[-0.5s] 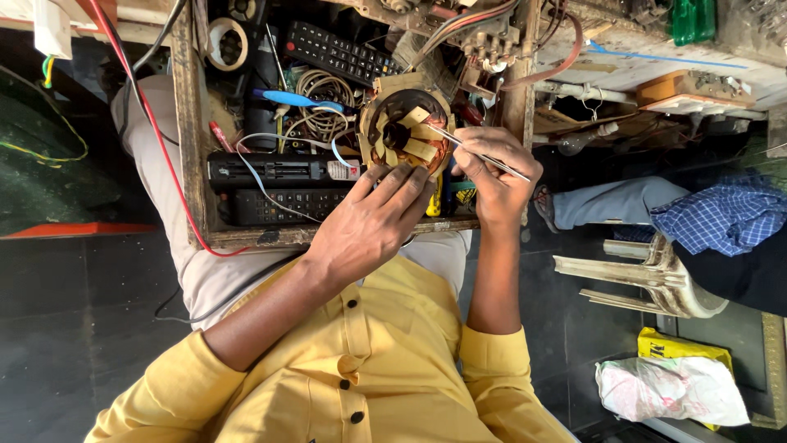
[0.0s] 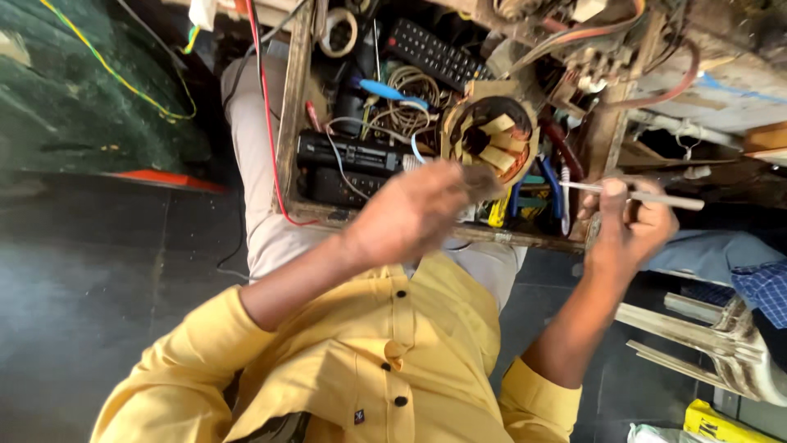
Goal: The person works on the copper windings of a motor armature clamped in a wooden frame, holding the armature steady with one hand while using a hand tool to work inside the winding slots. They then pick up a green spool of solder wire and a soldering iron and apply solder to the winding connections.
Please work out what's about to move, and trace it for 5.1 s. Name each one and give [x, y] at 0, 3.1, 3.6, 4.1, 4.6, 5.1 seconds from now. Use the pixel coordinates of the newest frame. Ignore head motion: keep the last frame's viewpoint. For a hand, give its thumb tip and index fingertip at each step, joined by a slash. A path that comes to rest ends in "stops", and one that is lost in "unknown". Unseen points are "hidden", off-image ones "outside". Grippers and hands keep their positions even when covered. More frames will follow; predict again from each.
metal tweezers: [633, 194] hidden [549, 181] stops
green solder wire spool: hidden [543, 160] [418, 133] [414, 149] [431, 147] [437, 138]
soldering iron with black handle: hidden hidden outside outside outside [563, 201]
left hand: [452, 214]/[499, 184] [545, 181]/[565, 139] [453, 144]/[439, 133] [443, 156]/[437, 144] [456, 152]/[448, 139] [461, 143]/[452, 130]
right hand: [613, 180]/[609, 181] [582, 140]/[587, 133] outside unknown

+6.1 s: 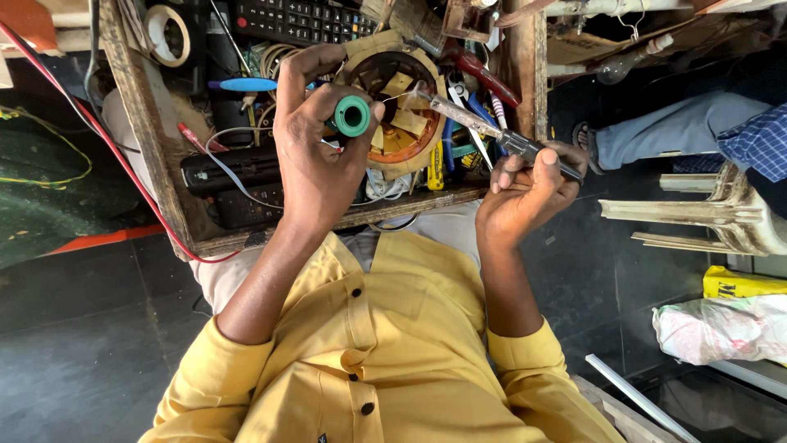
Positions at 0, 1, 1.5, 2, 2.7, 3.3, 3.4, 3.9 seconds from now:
green solder wire spool: [352, 116] [350, 116] [349, 114] [324, 79] [374, 78] [393, 71] [395, 72] [403, 73]
soldering iron with black handle: [500, 135] [498, 137] [499, 139] [489, 144] stops
left hand: [378, 111]/[367, 104] [373, 112]/[366, 101] [373, 111]/[363, 100] [356, 76]/[331, 70] [370, 78]/[387, 34] [373, 71]/[412, 28] [385, 75]/[412, 33] [396, 84]/[422, 37]
right hand: [552, 153]/[551, 151] [542, 154]/[542, 152] [540, 153]/[542, 152] [528, 159]/[531, 156] [518, 163]/[525, 164] [524, 165]/[531, 159] [525, 165]/[531, 159] [532, 169]/[539, 163]

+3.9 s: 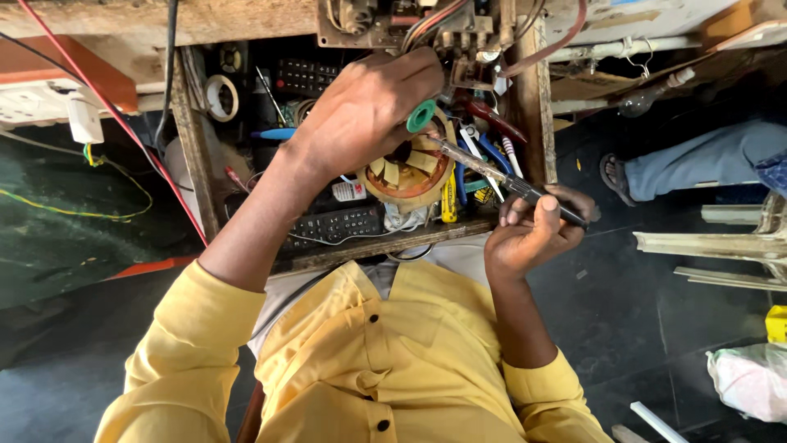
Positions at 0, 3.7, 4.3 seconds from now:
green solder wire spool: [421, 117] hidden [350, 176]
soldering iron with black handle: [505, 181] hidden [526, 177]
right hand: [548, 201]/[556, 195] [607, 100]/[594, 100] [575, 194]/[573, 188]

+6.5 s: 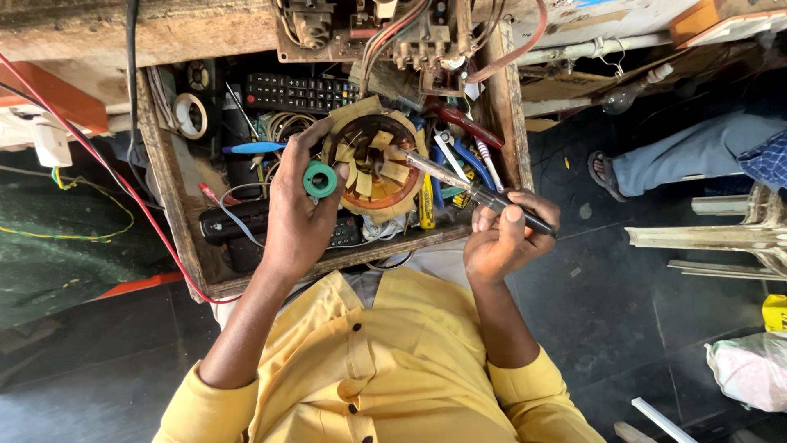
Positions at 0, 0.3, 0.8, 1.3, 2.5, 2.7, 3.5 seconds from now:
soldering iron with black handle: [477, 193] [477, 193] [475, 215] [470, 206] [524, 171] [532, 167] [541, 160]
left hand: [347, 168]/[327, 122] [346, 168]/[326, 122] [341, 172]/[323, 127] [338, 172]/[320, 127] [404, 274]/[420, 252] [410, 272]/[423, 249] [419, 268]/[425, 252]
right hand: [515, 210]/[518, 200] [515, 211]/[520, 201] [504, 242]/[519, 225] [495, 236]/[508, 218] [580, 175]/[579, 170] [590, 172]/[591, 167] [599, 170]/[602, 165]

